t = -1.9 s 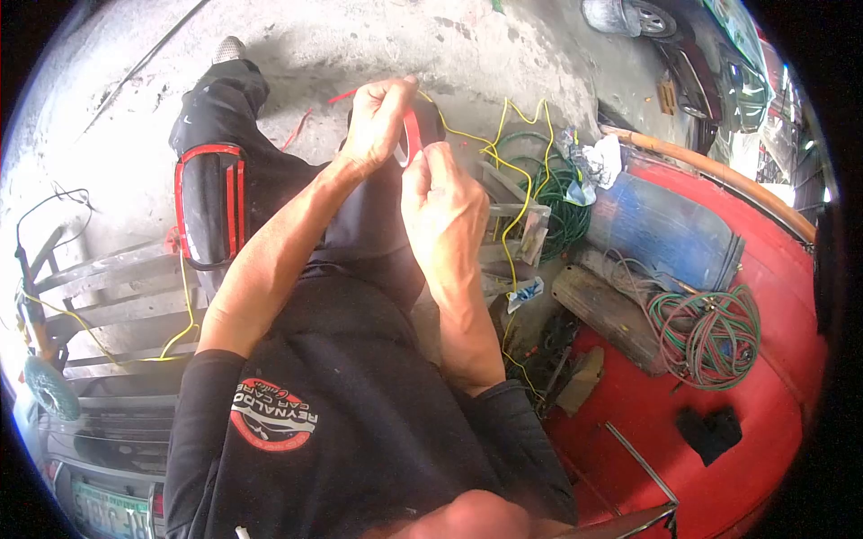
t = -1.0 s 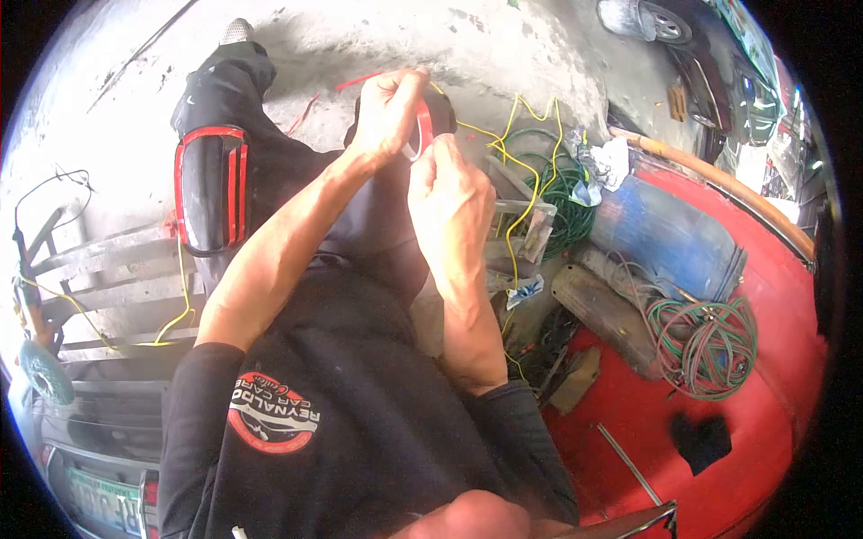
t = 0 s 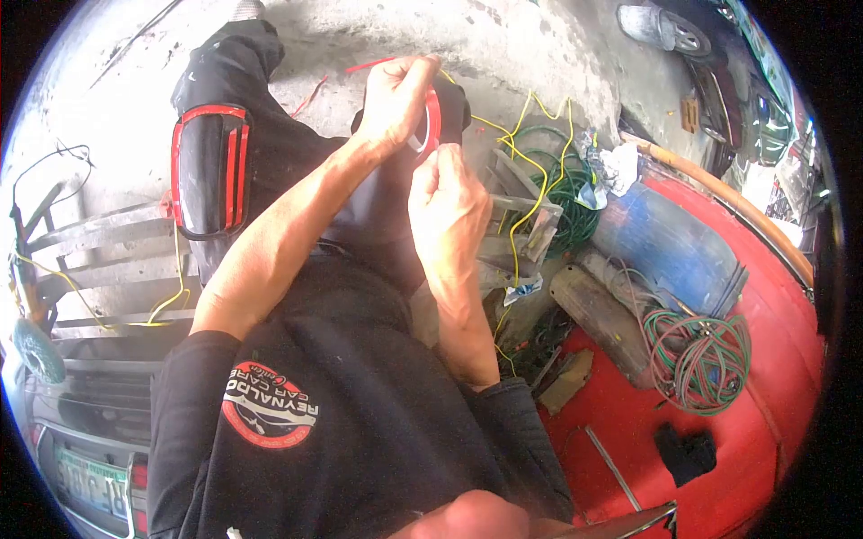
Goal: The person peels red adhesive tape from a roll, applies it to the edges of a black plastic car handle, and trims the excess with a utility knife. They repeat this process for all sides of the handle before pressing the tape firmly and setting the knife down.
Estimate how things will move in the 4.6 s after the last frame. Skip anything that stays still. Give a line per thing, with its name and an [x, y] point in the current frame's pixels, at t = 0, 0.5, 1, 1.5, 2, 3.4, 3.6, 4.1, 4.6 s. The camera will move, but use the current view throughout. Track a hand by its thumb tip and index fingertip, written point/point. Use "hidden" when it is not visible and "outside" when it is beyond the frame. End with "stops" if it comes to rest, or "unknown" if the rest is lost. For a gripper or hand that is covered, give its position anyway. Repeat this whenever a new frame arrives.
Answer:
red adhesive tape roll: [426, 123] [422, 117] [416, 109] [414, 105] [410, 105] [437, 128] [432, 128] [421, 119] [414, 115]
left hand: [434, 59]/[424, 90] [424, 55]/[427, 80] [414, 50]/[420, 74] [409, 48]/[417, 73] [406, 45]/[412, 72] [445, 67]/[441, 99] [438, 67]/[436, 95] [419, 61]/[423, 83] [411, 58]/[416, 80]
right hand: [427, 159]/[436, 160] [428, 158]/[432, 164] [422, 156]/[424, 165] [420, 153]/[423, 157] [412, 152]/[418, 153] [443, 155]/[454, 155] [436, 158]/[448, 158] [426, 160]/[432, 164] [420, 162]/[423, 166]

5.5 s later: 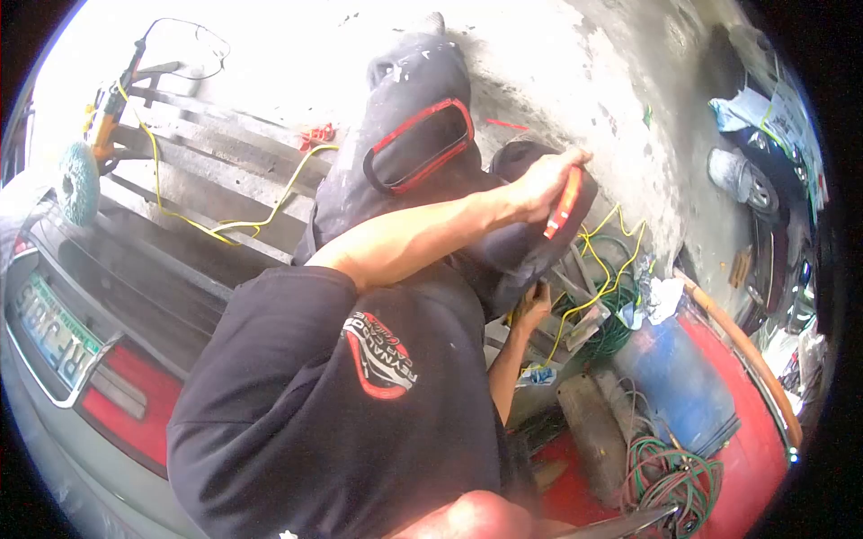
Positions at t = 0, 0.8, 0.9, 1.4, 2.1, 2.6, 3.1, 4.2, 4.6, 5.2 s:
red adhesive tape roll: [565, 202] [457, 119] [441, 125] [438, 128] [484, 165] [476, 141] [486, 83] [461, 172] [445, 177] [444, 170]
black plastic car handle piece with red tape: [419, 146] [419, 146] [419, 146] [419, 146] [419, 146] [419, 146] [422, 130] [389, 177] stops
yellow utility knife: [516, 313] [523, 302] [523, 300] [532, 305] [532, 305] [532, 305] hidden hidden hidden hidden
left hand: [585, 150]/[575, 177] [481, 61]/[465, 90] [439, 56]/[437, 88] [471, 67]/[483, 106] [403, 8]/[482, 16] [352, 6]/outside [437, 79]/[448, 57] [349, 241]/[325, 245] [395, 158]/[394, 167] [409, 151]/[401, 158]
right hand: [534, 280]/[535, 278] [540, 284]/[539, 282] [539, 277]/[538, 276] [603, 274]/[607, 273] [496, 165]/[495, 157] [478, 127]/[482, 131] [465, 101]/[486, 93] [480, 191]/[476, 185] [472, 190]/[468, 189] [468, 183]/[464, 182]

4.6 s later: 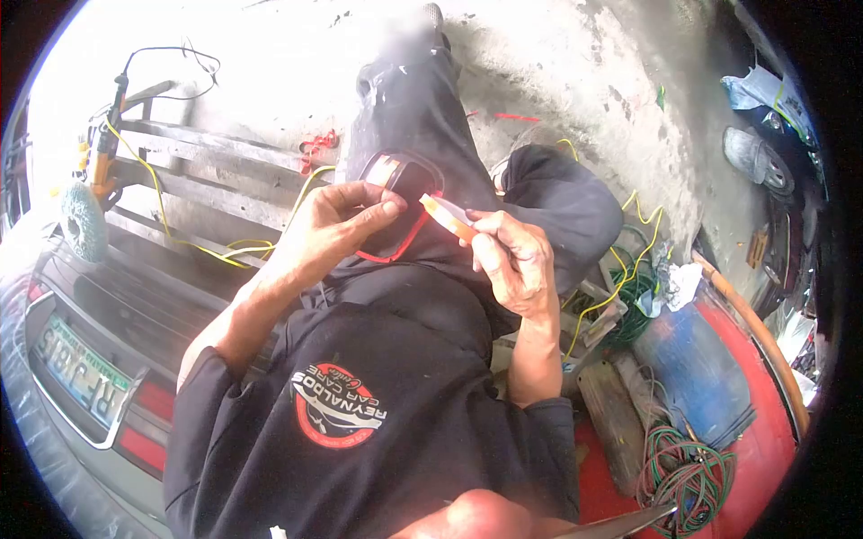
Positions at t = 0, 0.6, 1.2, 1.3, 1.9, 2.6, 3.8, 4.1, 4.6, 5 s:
red adhesive tape roll: [450, 220] [449, 213] [451, 218] [451, 219] [460, 216] [480, 198] [505, 176] [519, 146] [507, 185] [503, 181]
left hand: [395, 205]/[396, 209] [410, 195]/[403, 200] [412, 190]/[408, 201] [411, 187]/[409, 199] [407, 178]/[398, 187] [399, 155]/[387, 155] [393, 154]/[381, 155] [385, 116]/[376, 121] [401, 144]/[387, 144] [396, 151]/[384, 152]
right hand: [479, 234]/[475, 231] [474, 229]/[471, 226] [469, 238]/[473, 237] [470, 239]/[474, 239] [463, 240]/[460, 220] [467, 210]/[467, 190] [471, 202]/[461, 159] [489, 177]/[463, 128] [481, 202]/[463, 164] [474, 202]/[462, 166]

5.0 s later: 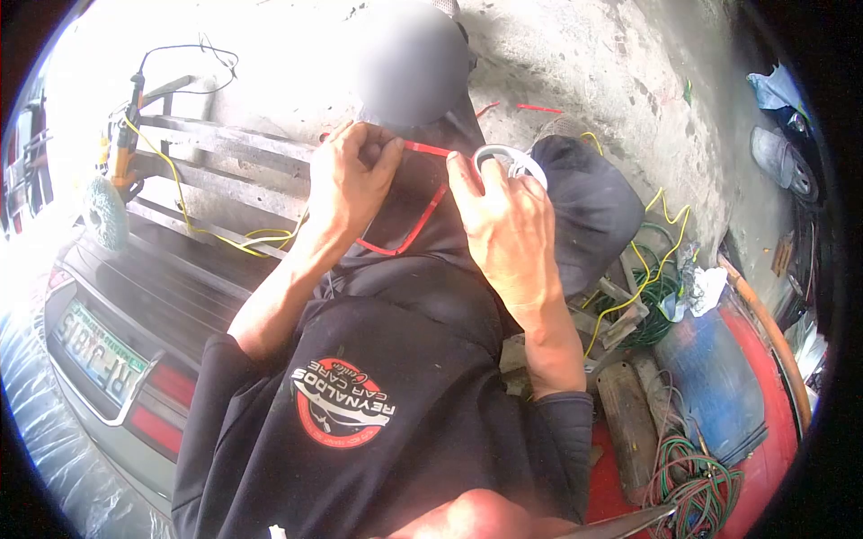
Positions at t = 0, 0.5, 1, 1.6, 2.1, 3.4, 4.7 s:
red adhesive tape roll: [508, 174] [508, 174] [510, 173] [508, 175] [503, 184] [487, 199] [494, 200]
black plastic car handle piece with red tape: [402, 199] [402, 199] [402, 199] [402, 199] [402, 199] [402, 199] [390, 221]
left hand: [397, 143]/[387, 144] [399, 142]/[386, 146] [399, 143]/[387, 146] [400, 143]/[386, 147] [403, 147]/[384, 149] [391, 176]/[382, 176] [397, 182]/[392, 185]
right hand: [476, 196]/[463, 158] [476, 192]/[464, 158] [474, 189]/[464, 157] [474, 190]/[464, 158] [471, 196]/[463, 167] [452, 223]/[444, 187] [463, 235]/[445, 191]

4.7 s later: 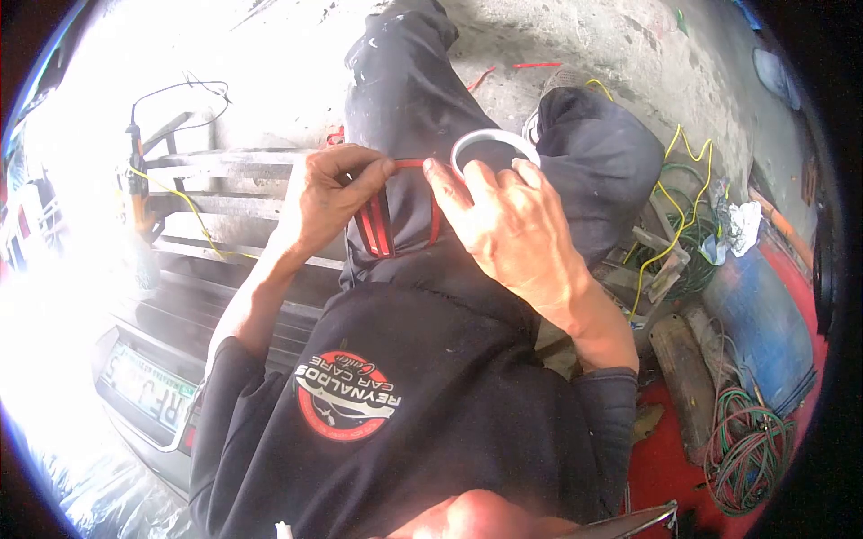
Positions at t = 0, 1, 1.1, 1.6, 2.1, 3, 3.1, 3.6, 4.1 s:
red adhesive tape roll: [495, 163] [487, 168] [488, 169] [469, 183] [466, 181] [458, 189] [459, 188] [447, 207] [447, 212]
black plastic car handle piece with red tape: [398, 206] [394, 208] [396, 208] [383, 213] stops
right hand: [469, 205]/[440, 164] [451, 206]/[425, 160] [455, 206]/[428, 162] [431, 214]/[415, 170] [425, 217]/[411, 165] [423, 224]/[414, 172] [423, 224]/[415, 171] [417, 247]/[396, 190] [414, 238]/[408, 186]

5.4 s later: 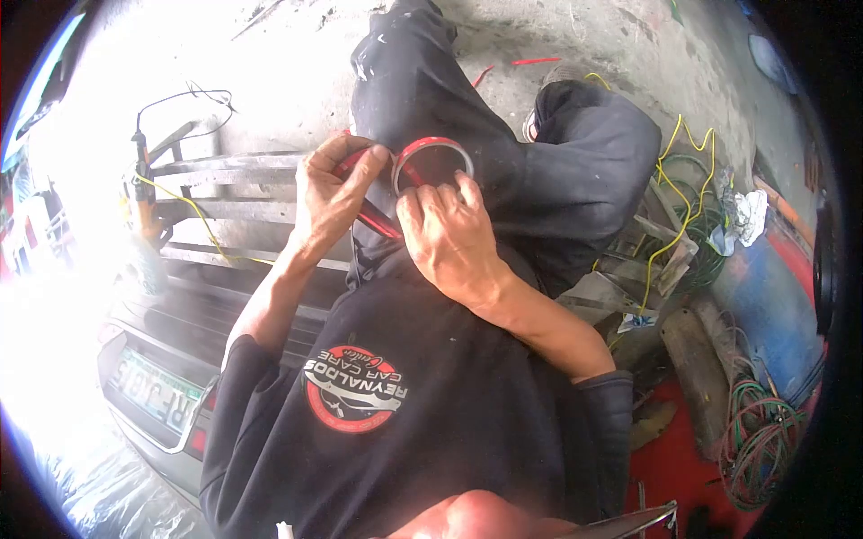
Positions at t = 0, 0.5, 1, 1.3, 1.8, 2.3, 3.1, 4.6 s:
red adhesive tape roll: [433, 171] [433, 201] [427, 217] [429, 220] [406, 182] [413, 178] [441, 197] [462, 195]
black plastic car handle piece with red tape: [387, 191] [392, 196] [396, 204] [396, 206] [392, 186] [405, 186] [404, 192] [410, 194]
yellow utility knife: hidden hidden hidden hidden hidden [614, 238] [502, 171] [535, 165]
left hand: [384, 153]/[380, 154] [396, 158]/[392, 160] [399, 167]/[393, 169] [401, 168]/[396, 173] [374, 143]/[371, 144] [378, 131]/[378, 137] [439, 150]/[434, 145] [452, 181]/[439, 148]
right hand: [411, 219]/[413, 192] [409, 234]/[404, 176] [393, 254]/[383, 198] [399, 254]/[393, 201] [633, 214]/[641, 204] [604, 242]/[610, 240] [491, 184]/[474, 157] [496, 174]/[481, 150]

